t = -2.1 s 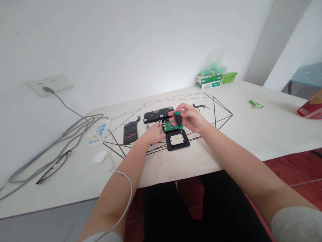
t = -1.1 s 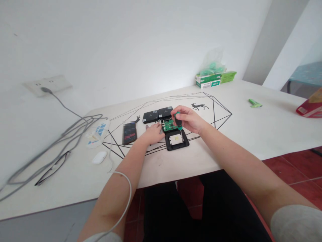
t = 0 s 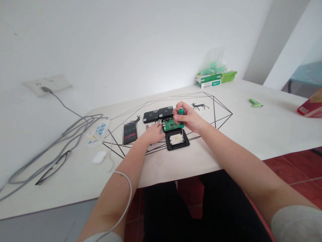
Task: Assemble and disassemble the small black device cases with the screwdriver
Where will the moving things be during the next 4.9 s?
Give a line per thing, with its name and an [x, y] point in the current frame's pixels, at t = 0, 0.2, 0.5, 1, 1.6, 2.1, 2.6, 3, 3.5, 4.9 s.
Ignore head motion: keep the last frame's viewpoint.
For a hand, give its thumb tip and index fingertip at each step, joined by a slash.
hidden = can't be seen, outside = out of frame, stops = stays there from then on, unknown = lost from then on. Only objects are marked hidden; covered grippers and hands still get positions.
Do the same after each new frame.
green and black screwdriver: [182, 122] [180, 123] [180, 123] [179, 123] [179, 123] [180, 122] [183, 121] [188, 119] hidden hidden
left hand: [164, 132]/[164, 126] [165, 132]/[164, 125] [165, 132]/[164, 125] [164, 132]/[165, 125] [165, 132]/[164, 125] [164, 132]/[164, 125] [164, 132]/[164, 125] [164, 132]/[164, 126] [164, 133]/[163, 122] [184, 150]/[183, 136]
right hand: [174, 117]/[179, 111] [178, 109]/[178, 111] [179, 111]/[176, 110] [178, 113]/[177, 110] [177, 114]/[178, 110] [173, 117]/[176, 113] [173, 111]/[178, 110] [187, 108]/[187, 107] [192, 116]/[190, 114] [188, 115]/[190, 112]

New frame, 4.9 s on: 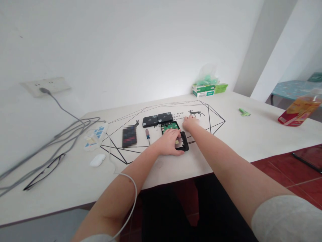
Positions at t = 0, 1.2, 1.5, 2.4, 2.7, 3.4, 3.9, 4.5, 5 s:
black case cover with label: [179, 142] [167, 124] [169, 122] [170, 122] [170, 125] [170, 127] stops
left hand: [183, 154]/[182, 140] [171, 128]/[162, 120] [168, 125]/[159, 119] [170, 129]/[160, 118] [169, 131]/[164, 122] [169, 134]/[165, 127] [168, 134]/[165, 127] [164, 127]/[159, 124] [168, 126]/[166, 127]
right hand: [186, 121]/[187, 119] [184, 120]/[181, 119] [179, 112]/[180, 113] [175, 118]/[175, 118] [174, 122]/[176, 121] [174, 126]/[174, 127] [175, 126]/[177, 129] [176, 123]/[176, 121] [173, 125]/[175, 124]

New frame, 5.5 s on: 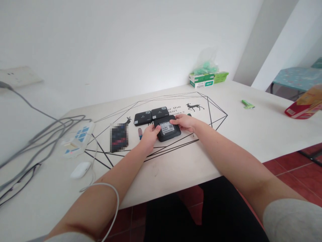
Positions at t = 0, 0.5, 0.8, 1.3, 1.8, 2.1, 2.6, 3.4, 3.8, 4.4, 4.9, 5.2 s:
green and black screwdriver: [190, 116] [190, 116] [190, 116] [190, 116] [190, 116] [191, 123] [183, 115] [168, 117] [171, 114] [177, 111] stops
left hand: [162, 124]/[162, 125] [161, 124]/[163, 125] [168, 128]/[162, 124] [161, 124]/[162, 125] [144, 129]/[147, 126] [152, 128]/[150, 131] [152, 127]/[152, 127] [151, 128]/[152, 126] [156, 126]/[156, 126] [165, 131]/[165, 133] [165, 136]/[166, 135] [165, 136]/[166, 135]
right hand: [168, 122]/[171, 122] [169, 119]/[172, 122] [168, 118]/[171, 121] [170, 116]/[171, 120] [172, 121]/[174, 122] [185, 113]/[189, 109] [178, 109]/[182, 113] [169, 115]/[172, 113] [172, 110]/[175, 110] [179, 106]/[182, 106] stops

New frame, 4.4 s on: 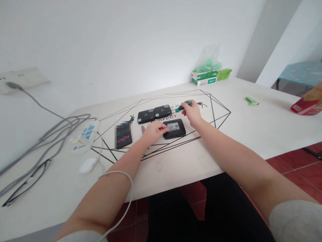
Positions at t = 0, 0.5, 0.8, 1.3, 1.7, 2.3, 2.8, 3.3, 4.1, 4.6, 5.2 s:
green and black screwdriver: [180, 108] [182, 108] [182, 108] [182, 108] [187, 106] [191, 111] [194, 115] stops
left hand: [168, 129]/[167, 130] [168, 133]/[169, 133] [168, 134]/[169, 133] [168, 134]/[169, 133] [160, 128]/[160, 131] [159, 133]/[159, 135] [160, 131]/[159, 135] [165, 131]/[165, 133] [168, 133]/[168, 135] [152, 125]/[153, 126] [156, 126]/[157, 128]
right hand: [182, 104]/[184, 104] [183, 103]/[185, 104] [183, 103]/[185, 104] [183, 103]/[185, 104] [189, 99]/[190, 102] [186, 112]/[189, 108] [170, 121]/[177, 121] [173, 120]/[177, 122] [172, 120]/[177, 122] [171, 120]/[176, 122] [170, 119]/[174, 122]

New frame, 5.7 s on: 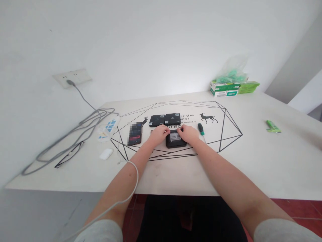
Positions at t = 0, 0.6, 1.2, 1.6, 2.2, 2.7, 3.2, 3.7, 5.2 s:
left hand: [169, 132]/[170, 134] [169, 131]/[169, 134] [168, 132]/[171, 133] [162, 130]/[163, 128] [164, 129]/[164, 131] [173, 133]/[173, 135] [173, 132]/[174, 134] [178, 131]/[180, 132] [177, 135]/[180, 135]

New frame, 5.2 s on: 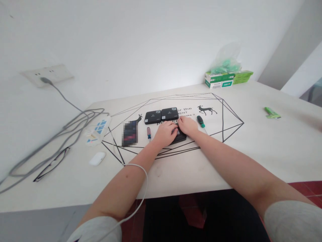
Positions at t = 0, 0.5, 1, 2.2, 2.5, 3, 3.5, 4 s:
left hand: [177, 130]/[179, 130] [178, 133]/[180, 130] [177, 135]/[179, 130] [179, 136]/[175, 126] [179, 136]/[174, 127] [175, 137]/[171, 127] [173, 134]/[170, 126] [162, 131]/[164, 122]
right hand: [180, 119]/[180, 124] [179, 119]/[180, 124] [183, 126]/[180, 127] [183, 121]/[182, 123] [184, 123]/[182, 124] [185, 128]/[182, 127] [185, 127]/[183, 126] [185, 124]/[182, 123]

